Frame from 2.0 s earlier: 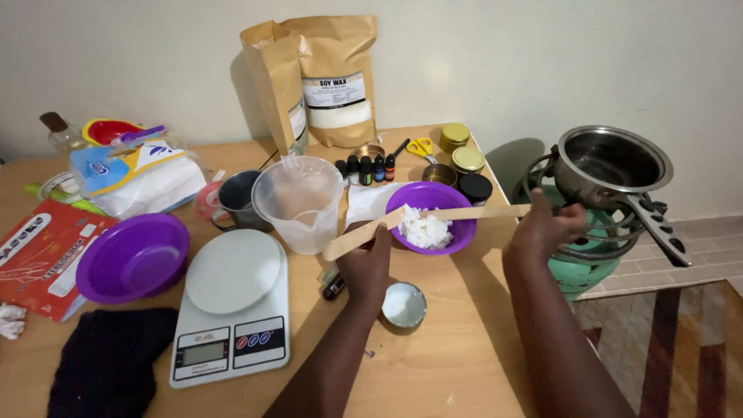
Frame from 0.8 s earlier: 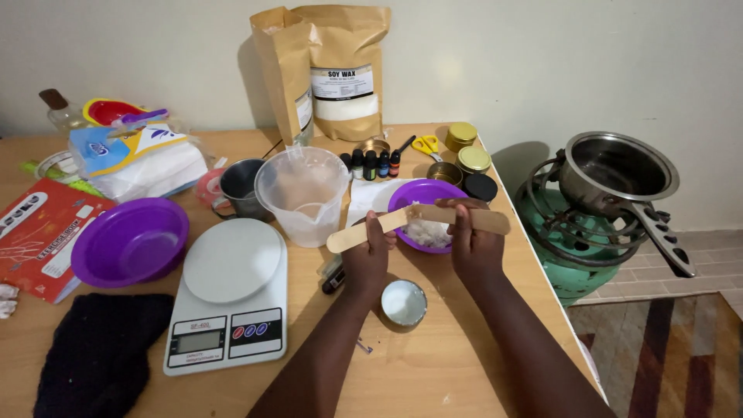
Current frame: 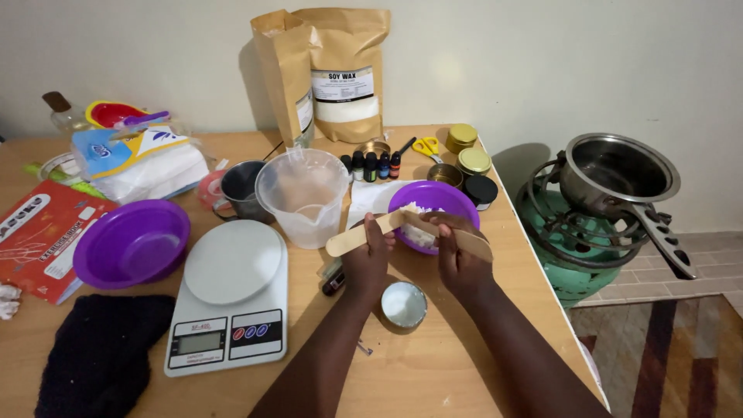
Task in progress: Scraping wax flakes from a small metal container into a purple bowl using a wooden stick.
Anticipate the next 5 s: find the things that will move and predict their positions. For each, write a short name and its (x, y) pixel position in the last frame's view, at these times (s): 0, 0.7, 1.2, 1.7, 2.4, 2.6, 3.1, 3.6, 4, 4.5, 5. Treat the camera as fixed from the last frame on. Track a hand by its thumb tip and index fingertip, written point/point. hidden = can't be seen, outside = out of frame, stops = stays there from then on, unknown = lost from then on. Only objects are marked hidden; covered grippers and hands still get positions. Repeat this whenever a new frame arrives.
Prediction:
wooden craft stick: (447, 232) (443, 233) (453, 230) (449, 236) (480, 219) (488, 220) (460, 231) (473, 212) (490, 206) (477, 208) (476, 206)
left hand: (371, 219)/(386, 227) (369, 217)/(386, 225) (366, 214)/(388, 228) (372, 217)/(386, 222) (378, 214)/(390, 207) (387, 226)/(394, 216) (382, 234)/(390, 213) (387, 236)/(398, 214) (383, 230)/(390, 212) (384, 228)/(385, 211) (381, 223)/(380, 202)
right hand: (444, 225)/(432, 219) (437, 228)/(429, 221) (450, 220)/(438, 218) (444, 228)/(433, 217) (479, 209)/(466, 203) (491, 207)/(466, 206) (449, 224)/(440, 212) (478, 201)/(459, 200) (508, 194)/(500, 200) (493, 200)/(489, 202) (496, 190)/(490, 189)

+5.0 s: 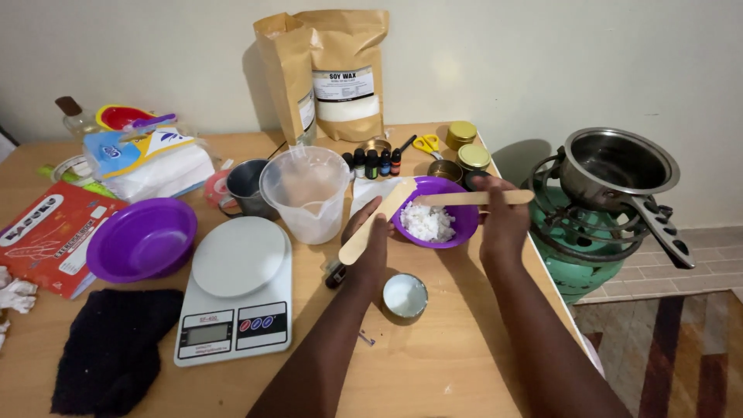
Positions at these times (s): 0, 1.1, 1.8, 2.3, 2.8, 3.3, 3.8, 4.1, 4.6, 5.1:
wooden craft stick: (377, 221) (379, 224) (375, 223) (367, 218) (379, 225) (387, 226) (386, 232) (374, 222) (375, 216) (398, 226)
wooden craft stick: (474, 199) (452, 214) (453, 220) (444, 233) (458, 212) (448, 219) (455, 208) (473, 201) (482, 207) (486, 210)
left hand: (381, 216)/(379, 197) (384, 219)/(388, 205) (379, 217)/(382, 200) (367, 215)/(370, 199) (381, 217)/(386, 201) (395, 223)/(400, 207) (393, 222)/(402, 208) (373, 213)/(379, 199) (375, 209)/(385, 196) (392, 210)/(410, 221)
right hand: (493, 182)/(487, 181) (457, 208)/(443, 206) (464, 209)/(445, 209) (447, 233)/(433, 225) (464, 203)/(449, 203) (447, 231)/(434, 216) (459, 205)/(443, 201) (494, 184)/(474, 191) (534, 187)/(535, 205) (405, 258)/(400, 218)

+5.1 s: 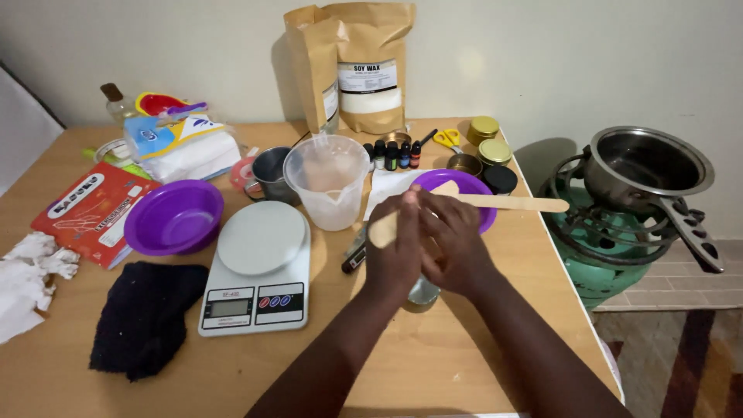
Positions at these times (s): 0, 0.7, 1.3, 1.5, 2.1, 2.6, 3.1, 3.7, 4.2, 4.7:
wooden craft stick: (412, 212) (455, 213) (448, 232) (461, 232) (456, 232) (460, 231) (453, 231) (450, 235) (453, 230) (455, 229)
left hand: (407, 195)/(424, 207) (423, 324)/(425, 254) (425, 315)/(417, 267) stops
right hand: (418, 245)/(414, 204) (445, 215)/(453, 209) (463, 203)/(446, 214) (485, 203)/(462, 223) (478, 202)/(460, 220) (484, 198)/(465, 216) (475, 197)/(457, 216) stops

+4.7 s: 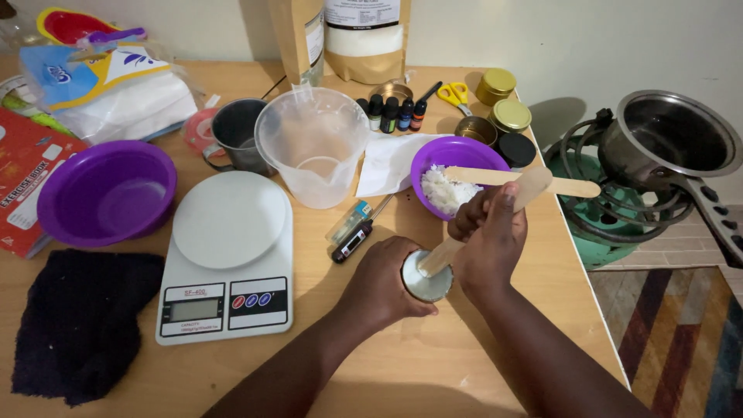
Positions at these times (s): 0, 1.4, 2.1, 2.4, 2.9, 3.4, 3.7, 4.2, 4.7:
right hand: (514, 185)/(489, 205) (480, 186)/(460, 213) (496, 177)/(475, 202) (498, 176)/(477, 200) (502, 181)/(482, 204) (502, 191)/(481, 213) (525, 187)/(497, 210) (514, 187)/(490, 208) (507, 185)/(483, 204)

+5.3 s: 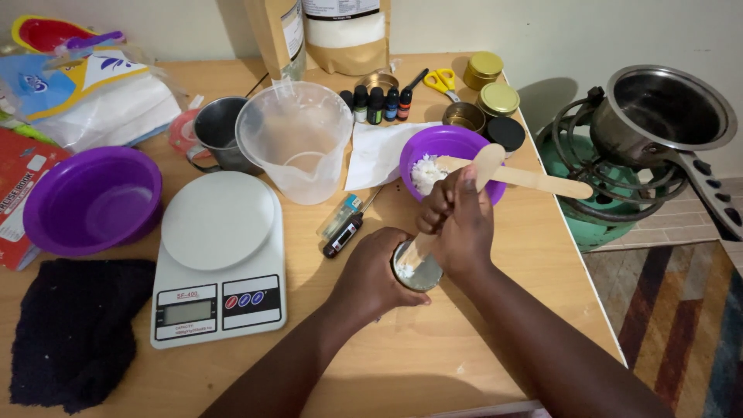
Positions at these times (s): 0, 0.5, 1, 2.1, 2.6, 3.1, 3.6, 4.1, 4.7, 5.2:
wooden craft stick: (452, 209) (474, 218) (458, 223) (464, 224) (457, 223) (444, 226) (442, 226) (432, 229) (465, 223) (469, 232)
small round metal tin with white wax: (417, 266) (413, 267) (417, 266) (415, 269) (416, 273) (416, 281) (417, 285) (418, 298) (415, 285) (414, 275)
left hand: (431, 306)/(412, 247) (426, 305)/(415, 242) (429, 311)/(414, 243) (426, 307)/(414, 248) (423, 312)/(420, 254) (416, 324)/(421, 263) (413, 330)/(415, 270) (406, 349)/(407, 286) (416, 353)/(420, 244) (422, 325)/(411, 249)
right hand: (475, 167)/(450, 197) (491, 184)/(468, 197) (437, 200)/(445, 220) (471, 192)/(450, 214) (465, 189)/(446, 218) (448, 192)/(439, 222) (441, 194)/(437, 223) (433, 204)/(435, 238) (476, 189)/(465, 224) (466, 207)/(445, 242)

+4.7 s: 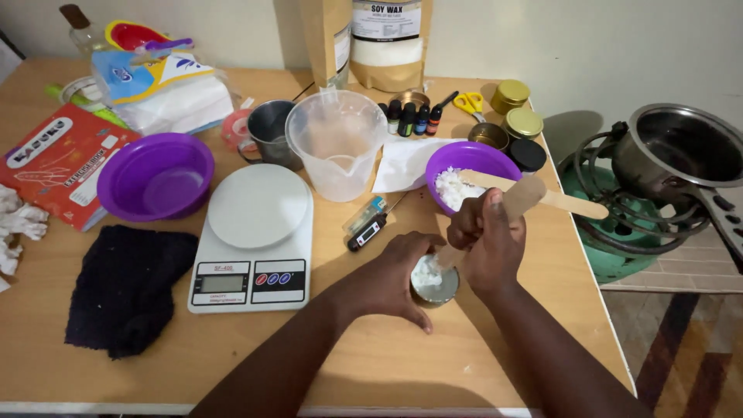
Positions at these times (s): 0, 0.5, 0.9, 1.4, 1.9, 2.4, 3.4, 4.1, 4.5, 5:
wooden craft stick: (486, 224) (490, 230) (489, 227) (483, 224) (473, 222) (448, 236) (496, 226) (482, 221) (473, 225) (452, 231)
small round metal tin with white wax: (434, 280) (433, 272) (433, 275) (435, 276) (436, 279) (437, 308) (437, 271) (437, 274) (439, 283) (441, 297)
left hand: (430, 341)/(442, 243) (437, 320)/(432, 248) (442, 313)/(442, 254) (435, 316)/(440, 253) (432, 320)/(437, 267) (412, 344)/(429, 292) (448, 304)/(431, 253) (442, 313)/(438, 250) (440, 329)/(442, 269) (431, 339)/(430, 291)
right hand: (499, 193)/(486, 226) (489, 208)/(467, 238) (492, 202)/(464, 227) (490, 194)/(468, 222) (475, 190)/(467, 221) (445, 211)/(449, 245) (499, 202)/(475, 226) (488, 196)/(470, 220) (471, 199)/(463, 229) (444, 214)/(450, 248)

